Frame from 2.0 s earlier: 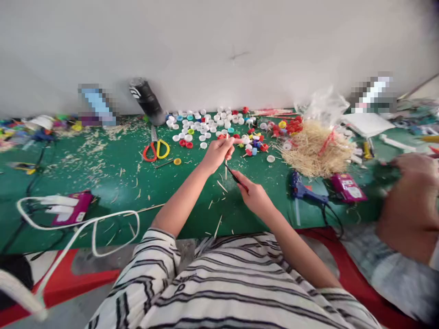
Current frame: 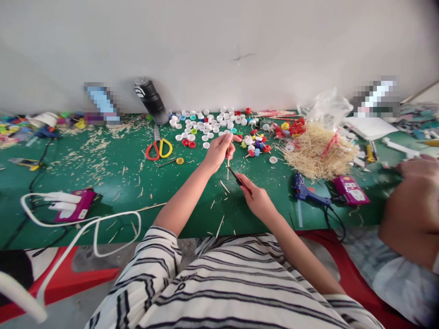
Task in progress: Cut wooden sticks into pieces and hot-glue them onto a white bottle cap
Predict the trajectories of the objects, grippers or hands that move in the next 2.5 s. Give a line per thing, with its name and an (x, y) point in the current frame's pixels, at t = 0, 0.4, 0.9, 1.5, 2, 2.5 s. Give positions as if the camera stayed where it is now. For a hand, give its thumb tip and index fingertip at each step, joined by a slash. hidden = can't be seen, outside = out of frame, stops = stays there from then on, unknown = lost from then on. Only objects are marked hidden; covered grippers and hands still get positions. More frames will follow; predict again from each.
left hand: (234, 132)/(241, 142) (229, 131)/(234, 145) (235, 133)/(236, 148) (229, 130)/(231, 147) stops
right hand: (242, 187)/(237, 174) (243, 194)/(236, 184) (243, 183)/(235, 171) (243, 191)/(234, 180) (250, 190)/(244, 178) (250, 191)/(245, 178)

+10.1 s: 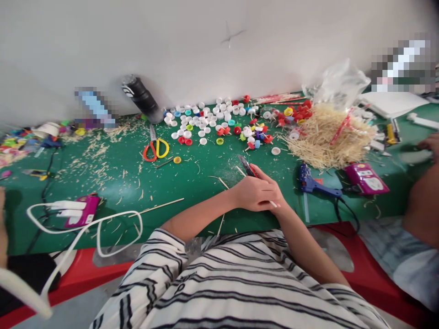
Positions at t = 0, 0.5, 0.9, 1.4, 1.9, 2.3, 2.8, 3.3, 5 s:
thin wooden stick: (270, 201) (234, 155) (235, 168) (235, 170) (237, 171) (230, 161) (232, 156) (231, 158) (222, 153)
red and black utility knife: (250, 170) (254, 173) (254, 172) (254, 175) (253, 190) (251, 186) (251, 176) (255, 180) (242, 171)
left hand: (279, 208)/(273, 201) (243, 147)/(249, 161) (221, 132)/(229, 164) (221, 132)/(223, 164) (238, 137)/(234, 161) (232, 128)/(229, 154) (235, 135)/(236, 149) (235, 134)/(234, 149) (229, 128)/(227, 146)
right hand: (257, 178)/(251, 166) (254, 183)/(253, 165) (256, 181)/(255, 164) (257, 183)/(253, 167) (260, 198)/(249, 188) (257, 190)/(246, 179) (256, 179)/(246, 169) (259, 183)/(249, 174) (243, 173)/(234, 165)

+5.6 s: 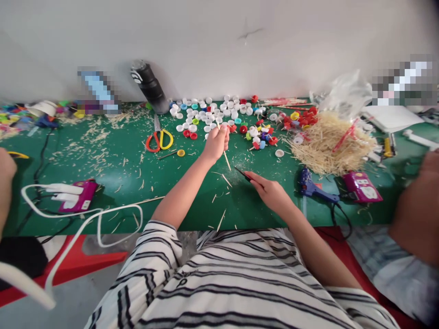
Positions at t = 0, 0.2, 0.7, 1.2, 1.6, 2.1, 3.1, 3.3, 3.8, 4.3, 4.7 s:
red and black utility knife: (248, 178) (245, 175) (243, 174) (244, 179) (248, 170) (241, 168) (241, 170) (242, 172) (245, 180) (248, 170) (242, 169)
left hand: (229, 120)/(225, 137) (233, 120)/(229, 138) (233, 121)/(228, 139) (231, 124)/(226, 138) (238, 126)/(237, 140) (232, 124)/(230, 138) (230, 137)/(230, 135) (229, 138)/(229, 135) (230, 137)/(231, 136) (237, 134)/(241, 138) (233, 134)/(236, 136)
right hand: (252, 182)/(244, 174) (246, 179)/(239, 168) (242, 176)/(244, 176) (244, 182)/(248, 185) (242, 171)/(247, 173) (239, 172)/(243, 175) (239, 174)/(242, 176) (240, 176)/(244, 178) (243, 184)/(250, 186) (244, 171)/(248, 172) (241, 173)/(244, 176)

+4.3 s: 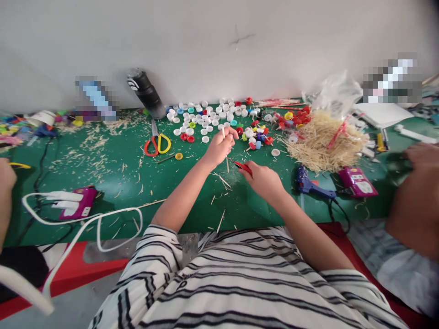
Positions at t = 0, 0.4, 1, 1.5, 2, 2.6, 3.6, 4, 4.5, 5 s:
red and black utility knife: (245, 169) (239, 169) (242, 180) (243, 181) (242, 181) (240, 165) (240, 172) (241, 178) (241, 179) (240, 182)
left hand: (232, 135)/(235, 138) (228, 135)/(231, 137) (230, 138)/(232, 140) (231, 138)/(237, 138) (232, 137)/(237, 138) (228, 136)/(225, 144) (228, 135)/(224, 148) (227, 135)/(223, 148) (227, 135)/(223, 148) (232, 138)/(226, 151)
right hand: (240, 171)/(245, 172) (238, 173)/(241, 176) (239, 182)/(246, 184) (240, 182)/(246, 184) (241, 182)/(245, 184) (243, 170)/(234, 158) (243, 178)/(235, 164) (244, 182)/(235, 170) (243, 184)/(235, 172) (243, 185)/(234, 174)

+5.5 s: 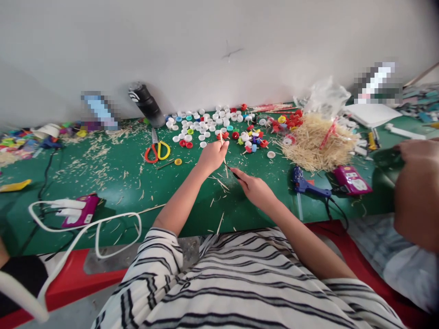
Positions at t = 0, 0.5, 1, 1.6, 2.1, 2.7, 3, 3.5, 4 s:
red and black utility knife: (239, 176) (239, 181) (239, 186) (239, 184) (239, 181) (240, 181) (239, 178) (237, 181) (238, 184)
right hand: (241, 180)/(231, 168) (242, 187)/(234, 174) (242, 190)/(234, 178) (242, 188)/(234, 176) (242, 186)/(234, 174) (244, 187)/(237, 174) (241, 183)/(233, 170) (241, 185)/(232, 172) (242, 189)/(234, 178)

